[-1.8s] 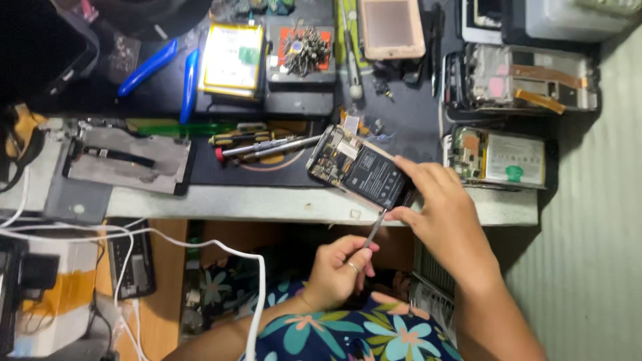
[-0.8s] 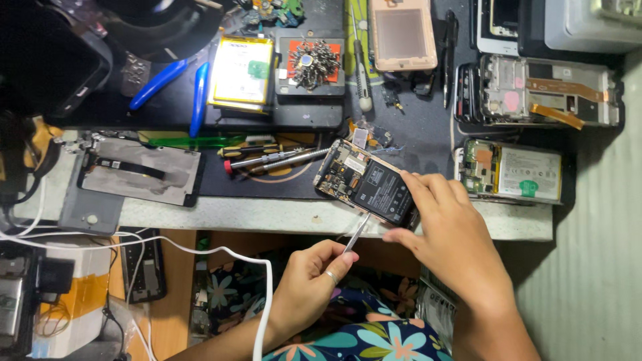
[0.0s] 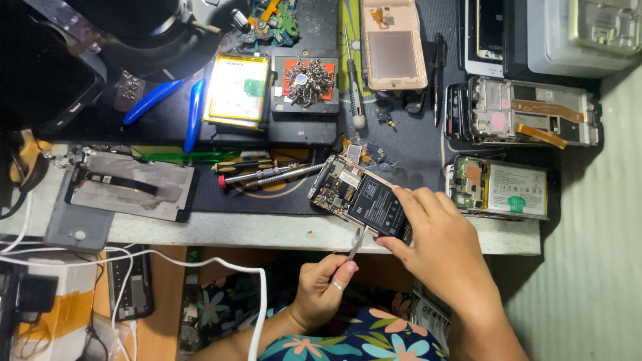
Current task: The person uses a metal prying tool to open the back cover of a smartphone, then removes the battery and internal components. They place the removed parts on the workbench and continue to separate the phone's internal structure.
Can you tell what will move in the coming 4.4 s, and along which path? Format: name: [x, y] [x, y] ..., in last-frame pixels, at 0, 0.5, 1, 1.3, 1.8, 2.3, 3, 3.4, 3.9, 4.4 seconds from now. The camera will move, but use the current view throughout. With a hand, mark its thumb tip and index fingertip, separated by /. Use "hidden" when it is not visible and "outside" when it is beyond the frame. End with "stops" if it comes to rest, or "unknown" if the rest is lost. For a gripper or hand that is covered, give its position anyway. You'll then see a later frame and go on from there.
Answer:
opened gold smartphone frame: [363, 200] [364, 199] [365, 200] [363, 201] [362, 194] [362, 203] [363, 214] stops
thin metal prying tool: [350, 258] [347, 262] [355, 259] [357, 258] [359, 253] [334, 256] [340, 262] [341, 262] [342, 265] [348, 259]
left hand: [351, 264]/[355, 267] [347, 274]/[347, 279] [359, 263]/[356, 276] [361, 262]/[354, 276] [362, 260]/[355, 282] [338, 261]/[330, 284] [349, 259]/[342, 284] [352, 260]/[343, 280] [351, 262]/[341, 276] [350, 267]/[340, 282]
right hand: [381, 242]/[397, 185] [383, 241]/[397, 186] [384, 242]/[399, 187] [386, 241]/[398, 189] [389, 234]/[401, 190] [390, 242]/[396, 195] [394, 245]/[394, 202] [395, 248]/[394, 204] [397, 245]/[396, 204] [402, 230]/[398, 201]

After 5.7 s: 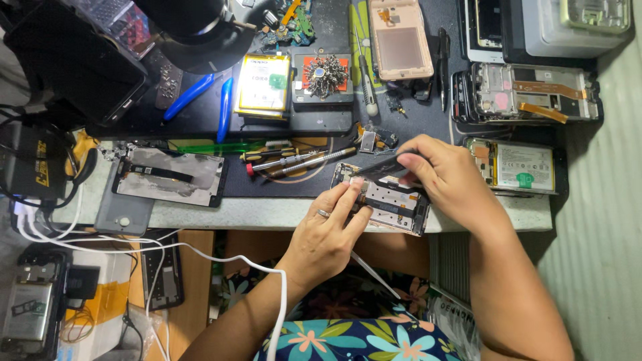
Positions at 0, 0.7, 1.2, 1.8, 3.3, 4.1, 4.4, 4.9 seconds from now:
opened gold smartphone frame: [379, 200] [381, 197] [382, 190] stops
black phone battery: [386, 166] [442, 148] [440, 175] [430, 184] [310, 116] [276, 80] stops
thin metal prying tool: [359, 263] [360, 259] [371, 255] [345, 263] [316, 176] [285, 140] [300, 195] [338, 206]
left hand: [354, 228]/[365, 204] [355, 225]/[367, 202] [360, 225]/[369, 197] [354, 217]/[369, 192] [286, 159]/[298, 143] [266, 120]/[262, 112] [326, 183]/[321, 181] [348, 195]/[343, 188]
right hand: [402, 157]/[401, 158] [472, 118]/[458, 139] [453, 192]/[451, 175] [438, 203]/[443, 185] [331, 138]/[339, 105] [348, 104]/[350, 78] [446, 166]/[451, 168] [399, 224]/[422, 170]

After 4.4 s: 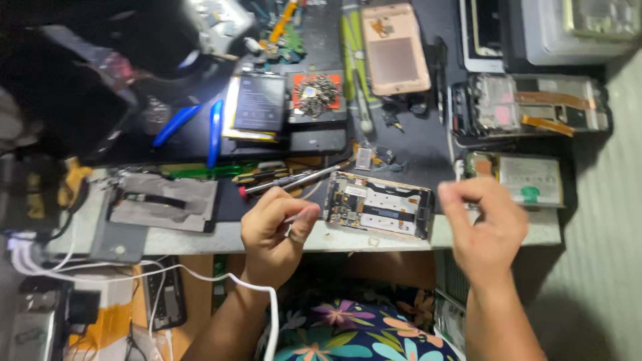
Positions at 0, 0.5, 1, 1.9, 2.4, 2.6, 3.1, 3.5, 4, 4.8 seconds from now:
thin metal prying tool: [291, 223] [333, 230] [324, 240] [336, 242] [344, 237] [345, 238] [343, 238] [317, 215] [301, 191] [336, 208]
left hand: [317, 209]/[312, 207] [343, 217]/[337, 210] [341, 224]/[336, 217] [341, 218]/[335, 213] [345, 215]/[340, 211] [344, 216]/[338, 213] [343, 216]/[338, 212] [337, 218]/[324, 204] [309, 202]/[310, 195] [336, 210]/[334, 206]
right hand: [445, 185]/[451, 187] [398, 243]/[420, 187] [418, 235]/[439, 193] [409, 253]/[424, 200] [410, 261]/[467, 189] [409, 263]/[468, 187] [407, 258]/[454, 191] [412, 248]/[420, 200] [393, 206]/[382, 184] [400, 188]/[395, 182]

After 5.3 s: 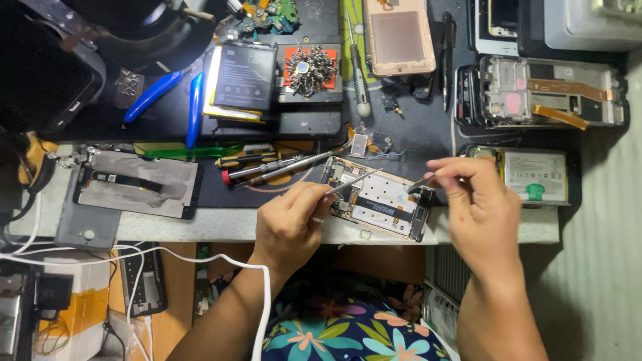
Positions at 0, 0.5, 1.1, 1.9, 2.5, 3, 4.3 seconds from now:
thin metal prying tool: [331, 192] [332, 193] [311, 188] [320, 187] [333, 251] [385, 243] [375, 243]
left hand: [329, 195]/[328, 189] [332, 197]/[329, 191] [313, 191]/[312, 183] [321, 195]/[318, 186] [358, 238]/[354, 221] [400, 234]/[407, 215] [392, 230]/[397, 215]
right hand: [446, 174]/[447, 173] [484, 177]/[490, 174] [459, 231]/[486, 210] [404, 239]/[445, 193] [405, 241]/[438, 199] [407, 241]/[438, 195] [405, 241]/[446, 195]

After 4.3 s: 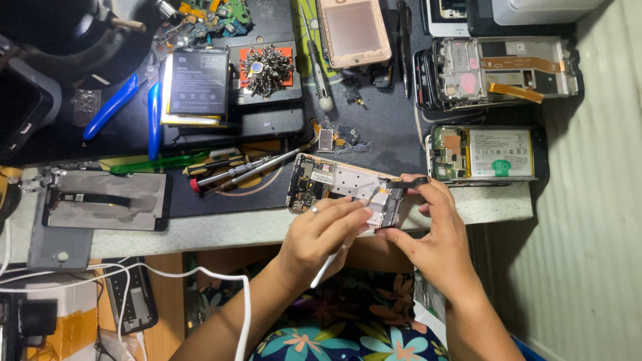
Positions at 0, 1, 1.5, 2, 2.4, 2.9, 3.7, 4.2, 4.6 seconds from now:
thin metal prying tool: [345, 239] [271, 225] [270, 230] [289, 236] [284, 237] [272, 233] [299, 242] [291, 240] [301, 250]
left hand: [362, 225]/[364, 209] [284, 214]/[281, 207] [283, 216]/[285, 206] [301, 231]/[301, 209] [299, 228]/[297, 216] [293, 222]/[294, 209] [311, 235]/[310, 224] [305, 225]/[301, 207] [314, 231]/[313, 219]
right hand: [381, 233]/[413, 184] [377, 234]/[403, 197] [375, 235]/[393, 194] [371, 235]/[390, 195] [370, 238]/[384, 198] stops

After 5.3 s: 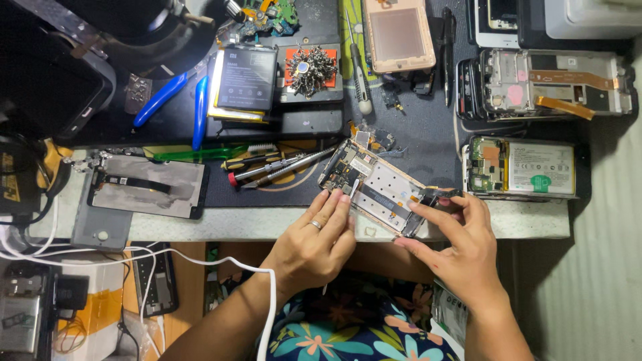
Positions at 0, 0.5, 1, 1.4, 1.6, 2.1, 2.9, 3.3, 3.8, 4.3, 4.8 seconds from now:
thin metal prying tool: [342, 233] [334, 241] [328, 241] [326, 242] [327, 241] [333, 238] [334, 241] [334, 242] [335, 241] [316, 242] [280, 214]
left hand: [348, 233]/[347, 221] [343, 230]/[343, 215] [338, 233]/[342, 216] [338, 237]/[344, 221] [339, 232]/[344, 217] [344, 239]/[348, 227] [342, 226]/[347, 220] [343, 228]/[346, 220] [342, 227]/[347, 219] [339, 225]/[341, 216] [305, 201]/[303, 192]
right hand: [401, 242]/[419, 206] [401, 241]/[418, 205] [392, 241]/[404, 211] [362, 209]/[371, 178] [363, 209]/[370, 177] [377, 201]/[362, 176] [424, 205]/[418, 195] [446, 194]/[451, 194] [442, 214]/[458, 209] [396, 233]/[404, 200] [383, 217]/[395, 190]

